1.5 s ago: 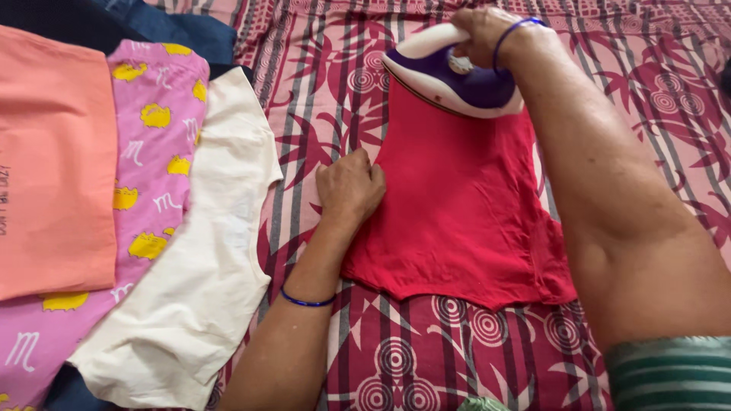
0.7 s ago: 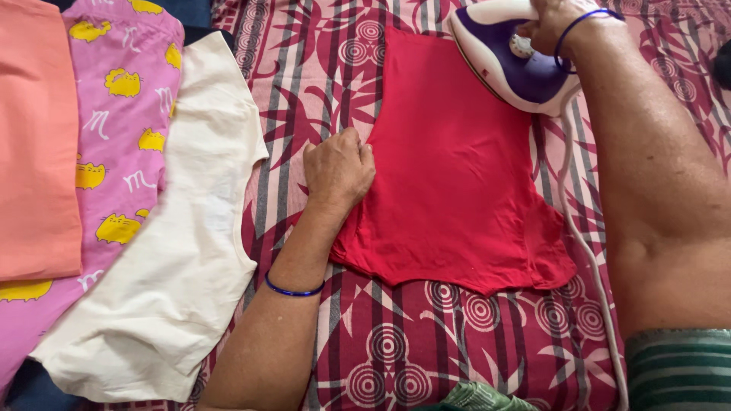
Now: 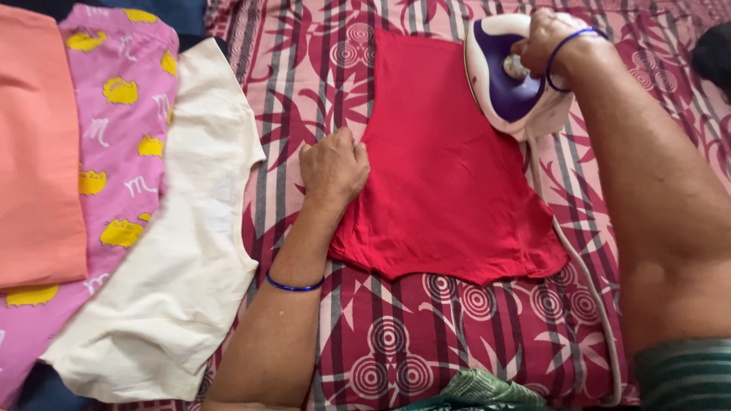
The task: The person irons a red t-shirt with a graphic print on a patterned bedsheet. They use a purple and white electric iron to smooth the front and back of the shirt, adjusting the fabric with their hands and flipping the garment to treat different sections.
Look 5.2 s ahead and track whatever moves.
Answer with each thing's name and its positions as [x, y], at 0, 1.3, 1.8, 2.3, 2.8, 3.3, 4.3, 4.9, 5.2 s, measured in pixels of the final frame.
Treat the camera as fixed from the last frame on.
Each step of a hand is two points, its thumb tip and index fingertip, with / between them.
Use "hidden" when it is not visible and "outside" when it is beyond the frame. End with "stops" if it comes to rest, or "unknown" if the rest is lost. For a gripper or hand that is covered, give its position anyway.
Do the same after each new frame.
purple and white electric iron: [514, 78] [490, 141] [491, 184] [479, 227] [444, 248] [417, 209] [418, 239] [437, 246] [395, 244]
red t-shirt with graphic print: [443, 169] [448, 190] [451, 176] [484, 167] [487, 167] [492, 142] [481, 157] stops
left hand: [360, 144]/[350, 151] [366, 154]/[355, 161] [369, 183]/[358, 178] [345, 213]/[341, 197] [332, 224]/[323, 203] [322, 226]/[314, 209] [300, 154]/[292, 147] stops
right hand: [511, 51]/[534, 44] [499, 108]/[506, 79] [498, 153]/[507, 113] [490, 226]/[467, 178] [461, 248]/[418, 214] [428, 203]/[408, 166] [426, 239]/[387, 198] [454, 250]/[409, 214] [415, 245]/[377, 205]

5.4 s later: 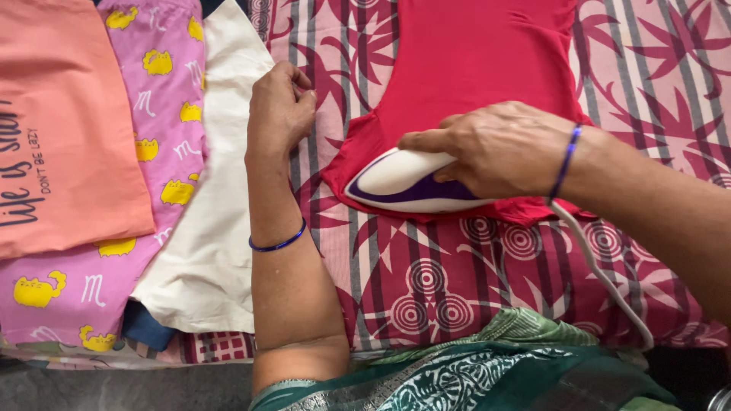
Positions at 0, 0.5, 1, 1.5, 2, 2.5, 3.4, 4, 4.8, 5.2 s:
purple and white electric iron: [420, 183] [410, 179] [423, 175] [438, 142] [519, 152] [676, 228] [720, 277] outside [715, 252] [649, 198]
red t-shirt with graphic print: [480, 80] [480, 80] [480, 80] [480, 80] [498, 80] [496, 118] [489, 123] [490, 125] [485, 125] [475, 121]
left hand: [308, 93]/[303, 86] [306, 92]/[302, 85] [308, 96]/[306, 92] [314, 99]/[313, 98] [368, 134]/[345, 122] [370, 146]/[351, 140] [371, 146]/[354, 136] [534, 246]/[544, 236] [536, 252]/[533, 242] [535, 264]/[550, 241]
right hand: [442, 172]/[399, 140] [435, 168]/[392, 131] [436, 169]/[402, 127] [436, 131]/[425, 88] [520, 134]/[521, 79] [690, 211]/[710, 159] outside outside outside/[724, 189] [659, 180]/[677, 130]

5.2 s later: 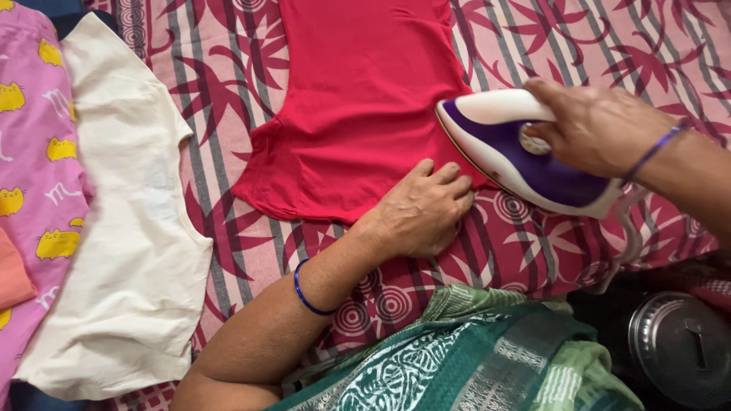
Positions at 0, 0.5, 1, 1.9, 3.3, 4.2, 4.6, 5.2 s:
purple and white electric iron: [528, 151] [561, 160] [530, 144] [443, 172] [554, 189] outside [704, 45] [704, 45]
red t-shirt with graphic print: [365, 103] [376, 82] [376, 82] [376, 82] [376, 82] [371, 59] [336, 67] [423, 53]
left hand: [450, 228]/[458, 204] [383, 133]/[388, 128] [299, 79]/[308, 75] [266, 64]/[276, 62] [265, 60]/[270, 37] [410, 108]/[413, 110] [278, 84]/[272, 80] [414, 230]/[428, 211]
right hand: [530, 133]/[537, 88] [543, 152]/[545, 102] [542, 137]/[528, 86] [489, 164]/[444, 132] [511, 167]/[480, 123] [696, 43]/[672, 47] unknown

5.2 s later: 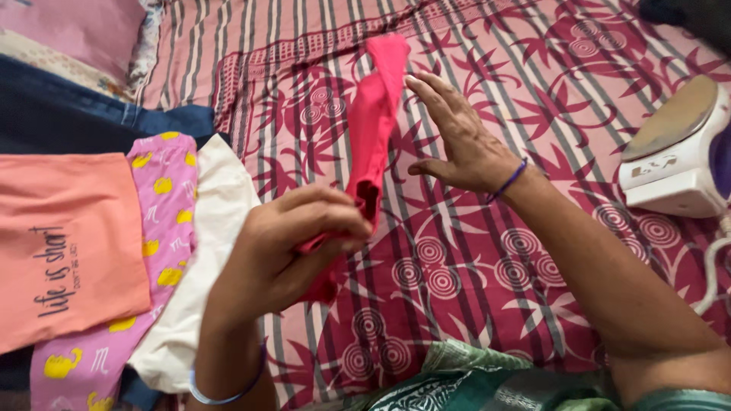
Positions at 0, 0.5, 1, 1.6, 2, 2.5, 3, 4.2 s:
red t-shirt with graphic print: [368, 148] [290, 239] [330, 101] [355, 156] [384, 155] [382, 152] [377, 151] [383, 159]
left hand: [357, 240]/[362, 227] [169, 244]/[165, 228] [131, 17]/[128, 7] [285, 249]/[297, 227] [312, 122]/[278, 111] [270, 104]/[258, 102] [265, 108]/[254, 105] [278, 174]/[273, 172]
right hand: [410, 173]/[412, 79] [476, 199]/[467, 179] outside [502, 166]/[487, 156] [482, 108]/[491, 108] [471, 73]/[480, 65] [486, 91]/[487, 100] [494, 149]/[502, 141]

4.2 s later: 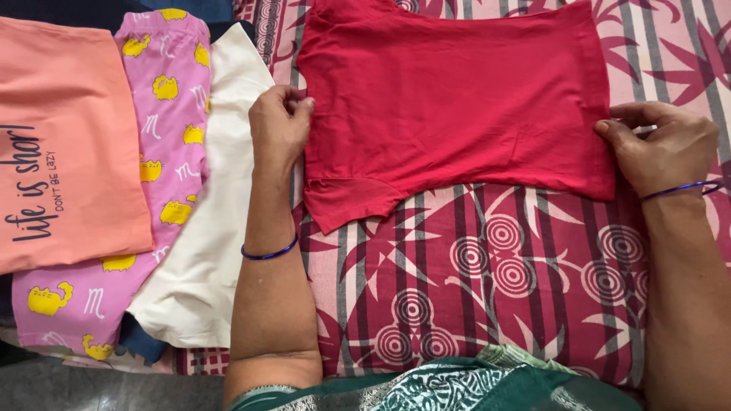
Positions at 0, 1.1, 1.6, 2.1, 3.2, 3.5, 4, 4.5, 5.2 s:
purple and white electric iron: outside outside outside outside outside outside outside [577, 144] [642, 145]
red t-shirt with graphic print: [445, 105] [442, 95] [451, 89] [450, 85] [450, 70] [454, 71] [446, 76] [439, 75] [448, 71]
left hand: [309, 103]/[302, 97] [300, 84]/[298, 76] [361, 95]/[348, 83] [386, 142]/[408, 123] [383, 111]/[396, 99] [389, 114]/[396, 102] [389, 113]/[396, 103] [382, 115]/[392, 103] [380, 114]/[389, 106]
right hand: [602, 122]/[616, 114] [601, 114]/[605, 90] [586, 153]/[613, 73] [583, 156]/[615, 74] outside outside outside [635, 130]/[598, 79] [710, 129]/[675, 78]

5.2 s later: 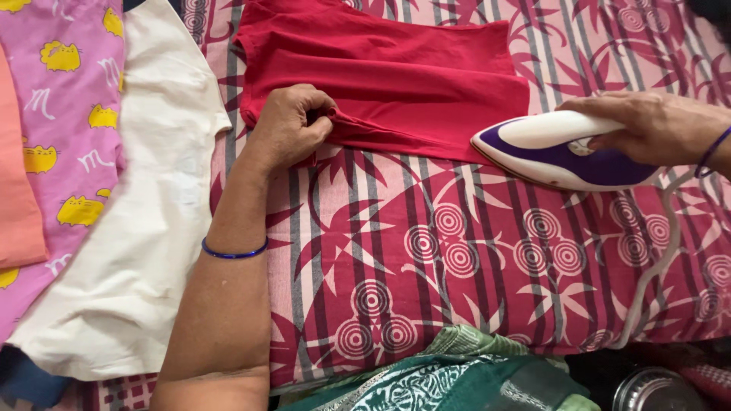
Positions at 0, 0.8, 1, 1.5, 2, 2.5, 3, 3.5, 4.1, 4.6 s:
purple and white electric iron: [565, 151] [465, 131] [471, 145] [484, 150] [491, 151] [514, 158] [553, 159] [520, 159] [403, 123] [408, 125]
red t-shirt with graphic print: [388, 82] [375, 66] [376, 75] [384, 78] [383, 75] [395, 81] [386, 84] [389, 82] [366, 52] [370, 59]
left hand: [325, 118]/[334, 111] [322, 119]/[329, 106] [320, 122]/[324, 109] [320, 139]/[328, 134] [320, 123]/[335, 122] [320, 143]/[345, 139] [319, 126]/[332, 126] [320, 152]/[330, 94] [312, 152]/[317, 93] [308, 152]/[316, 92]
right hand: [585, 145]/[561, 104] [474, 124]/[441, 81] [494, 142]/[466, 92] [517, 139]/[472, 100] [516, 143]/[477, 102] [529, 156]/[507, 115] [565, 152]/[546, 110] [538, 154]/[523, 111] [415, 108]/[397, 68] [426, 110]/[395, 70]

